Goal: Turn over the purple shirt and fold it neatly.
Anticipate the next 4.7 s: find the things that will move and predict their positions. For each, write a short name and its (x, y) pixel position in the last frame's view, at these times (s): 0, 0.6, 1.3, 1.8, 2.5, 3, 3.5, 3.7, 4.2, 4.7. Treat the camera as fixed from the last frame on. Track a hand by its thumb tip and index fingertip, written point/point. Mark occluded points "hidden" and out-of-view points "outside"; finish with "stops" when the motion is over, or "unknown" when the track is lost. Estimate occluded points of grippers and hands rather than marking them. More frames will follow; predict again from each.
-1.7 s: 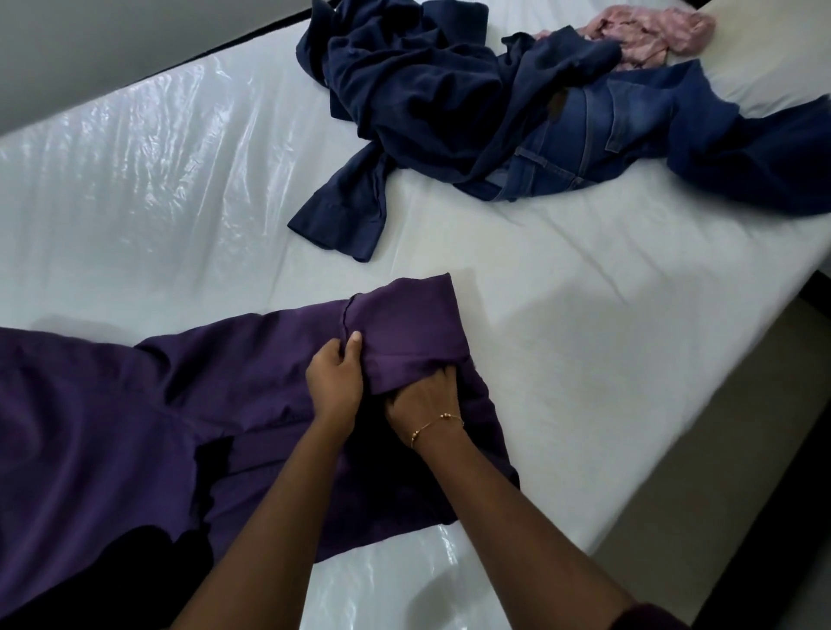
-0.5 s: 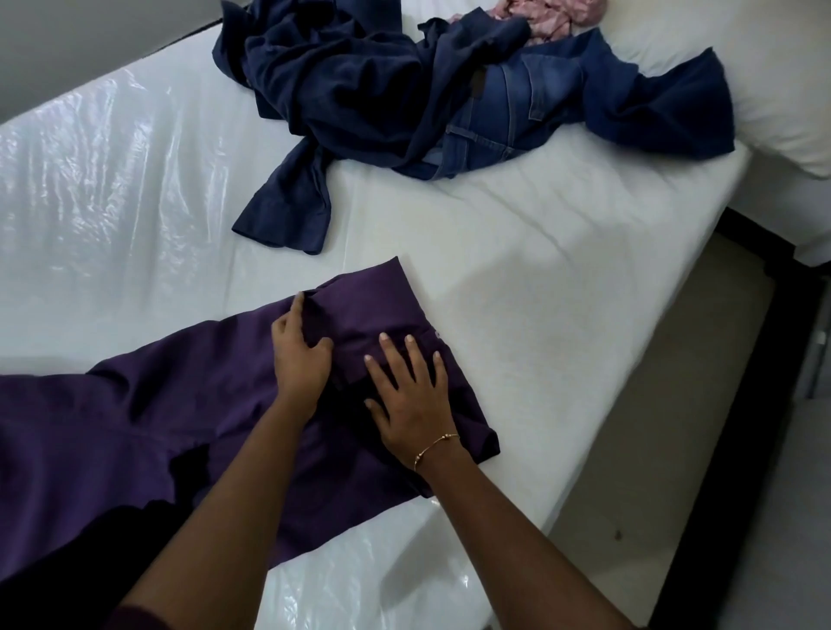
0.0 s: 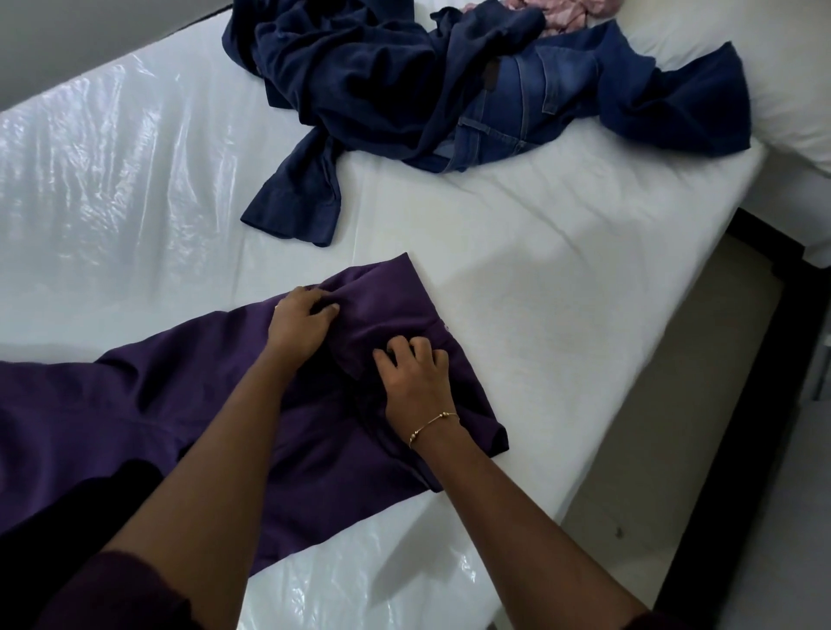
purple shirt: (214, 435) (203, 439) (191, 445) (198, 451) (190, 465) (201, 441) (140, 462) (81, 495) (75, 504) (81, 498)
left hand: (331, 303)/(331, 294) (357, 339)/(303, 291) (386, 392)/(376, 355) (355, 374)/(324, 356) (367, 384)/(357, 351) (394, 398)/(349, 362) (282, 331)/(315, 328) (204, 342)/(238, 344) (188, 390)/(154, 363) (222, 436)/(207, 388)
right hand: (397, 389)/(382, 365) (398, 371)/(382, 362) (435, 362)/(433, 330) (455, 449)/(480, 453) (424, 432)/(422, 467) (415, 345)/(451, 323) (296, 355)/(307, 301) (198, 435)/(219, 350) (248, 445)/(265, 413) (235, 420)/(238, 403)

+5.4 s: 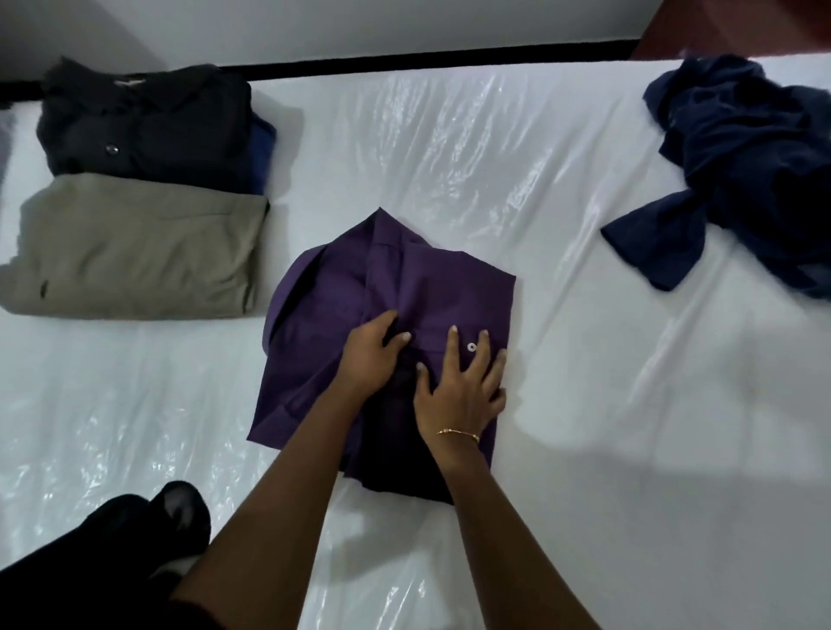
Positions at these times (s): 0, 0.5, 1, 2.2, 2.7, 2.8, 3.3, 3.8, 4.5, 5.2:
purple shirt: (396, 344) (415, 357) (349, 330) (345, 337) (328, 409) (383, 400) (483, 387) (516, 380) (512, 360) (496, 360)
left hand: (404, 330)/(398, 312) (437, 340)/(439, 319) (310, 300)/(325, 321) (324, 403)/(318, 385) (357, 393)/(340, 372) (465, 376)/(436, 370) (403, 389)/(382, 364) (400, 361)/(400, 361) (384, 333)/(389, 346) (375, 345)/(369, 353)
right hand: (421, 364)/(454, 332) (499, 333)/(502, 341) (369, 288)/(385, 251) (324, 341)/(336, 298) (317, 346)/(260, 375) unknown

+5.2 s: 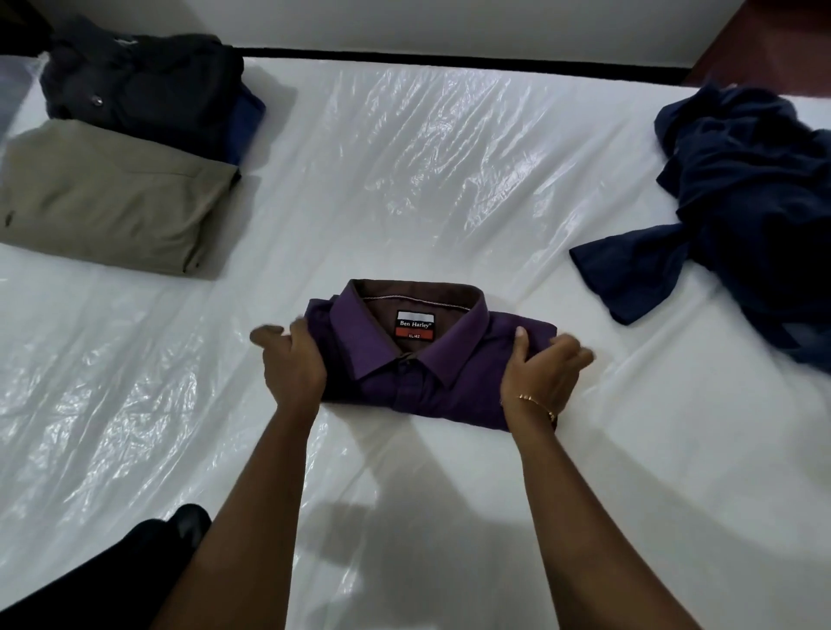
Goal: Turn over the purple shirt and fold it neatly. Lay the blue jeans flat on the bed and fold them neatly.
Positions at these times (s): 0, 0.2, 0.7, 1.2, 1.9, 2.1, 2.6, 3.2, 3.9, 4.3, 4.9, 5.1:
purple shirt: (422, 361) (426, 360) (280, 375) (40, 325) outside outside outside hidden hidden hidden hidden hidden
left hand: (300, 323)/(296, 331) (317, 329)/(327, 327) (163, 334)/(180, 317) outside outside outside unknown
right hand: (518, 331)/(547, 344) (508, 343)/(540, 349) (374, 356)/(370, 352) (140, 300)/(151, 289) (120, 294)/(170, 270) outside/(45, 233) unknown

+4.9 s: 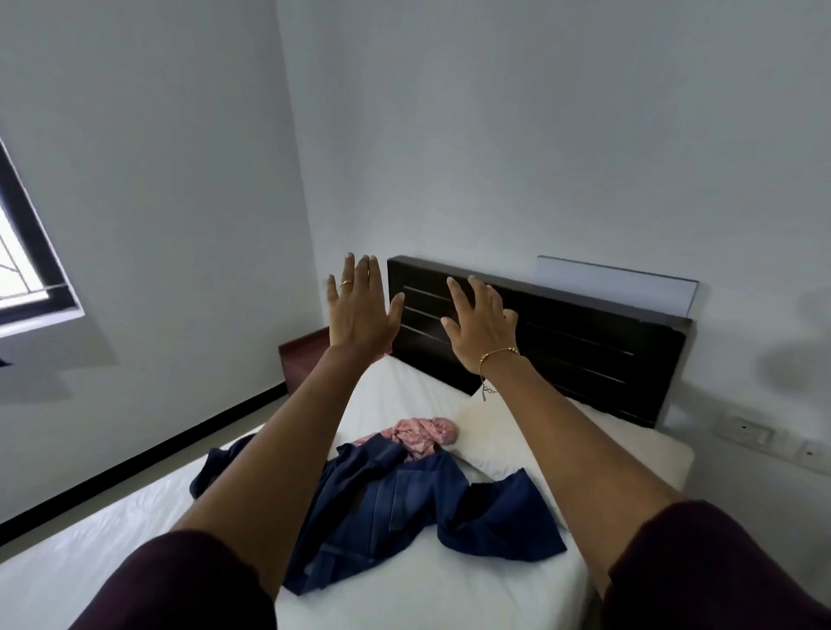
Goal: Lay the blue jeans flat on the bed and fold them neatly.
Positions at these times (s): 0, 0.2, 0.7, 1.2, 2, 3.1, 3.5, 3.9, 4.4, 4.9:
blue jeans: (422, 504) (422, 504) (422, 504) (426, 501) (395, 427) outside outside outside (287, 467) (358, 276)
left hand: (399, 290)/(367, 251) (394, 323)/(367, 295) (385, 415)/(367, 396) (382, 461)/(363, 458) (339, 422)/(334, 410) outside/(210, 628) outside outside (176, 324)/(185, 316) (172, 307)/(171, 289)
right hand: (447, 313)/(453, 274) (435, 357)/(440, 327) (435, 464)/(441, 444) (453, 485)/(453, 487) (397, 345)/(397, 346) unknown

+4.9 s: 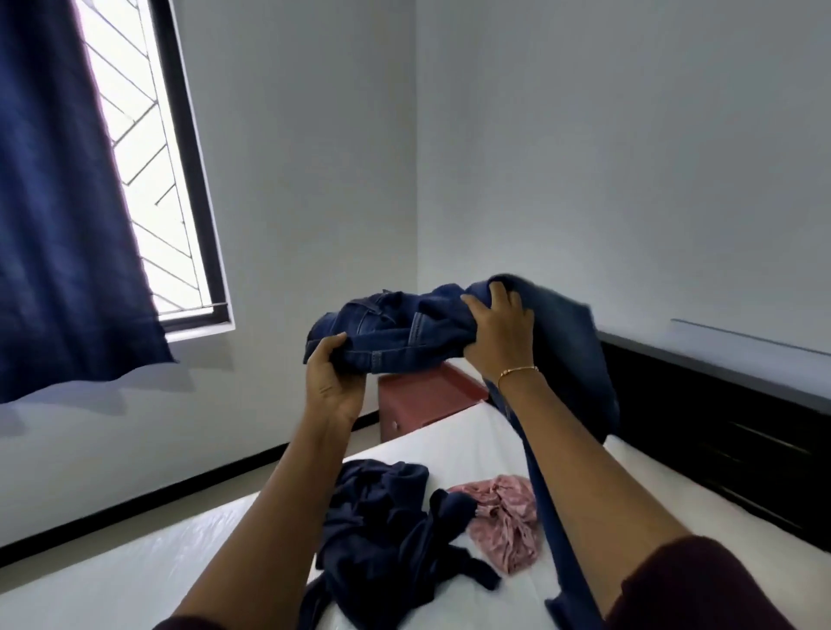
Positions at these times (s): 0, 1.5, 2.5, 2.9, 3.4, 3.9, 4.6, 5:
blue jeans: (500, 331) outside outside outside outside outside outside outside
left hand: (346, 346)/(350, 331) outside outside outside outside outside outside outside
right hand: (463, 360)/(466, 317) outside outside outside outside/(566, 626) outside outside (518, 622)/(524, 628)

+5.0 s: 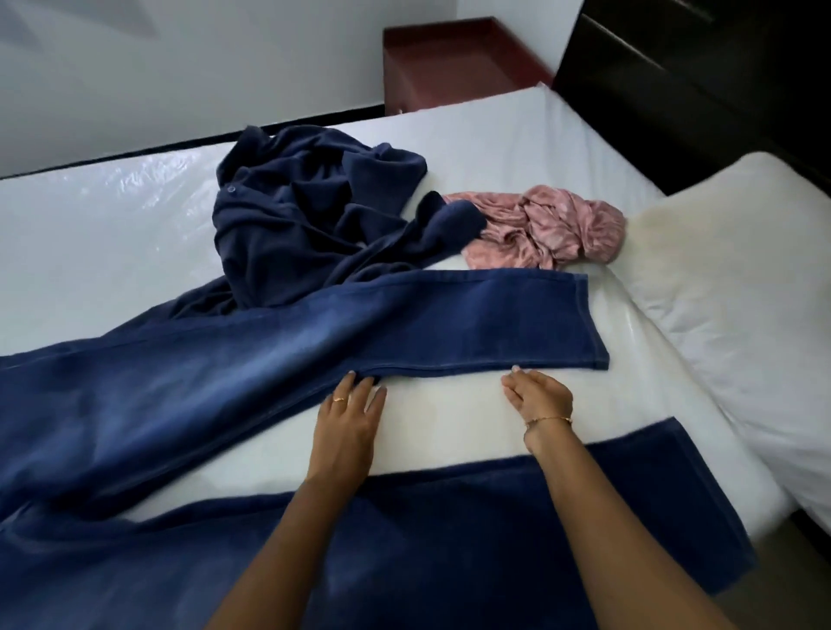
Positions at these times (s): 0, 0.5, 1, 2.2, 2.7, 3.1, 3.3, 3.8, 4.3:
blue jeans: (208, 435) (266, 416) (240, 491) (171, 585) outside (140, 591) outside (233, 423) (262, 415)
left hand: (348, 427)/(371, 386) (421, 417)/(421, 398) (343, 452)/(337, 440) outside outside outside outside outside (58, 374)/(28, 359)
right hand: (509, 362)/(515, 369) (613, 345)/(638, 342) (520, 426)/(552, 395) outside/(433, 621) outside unknown

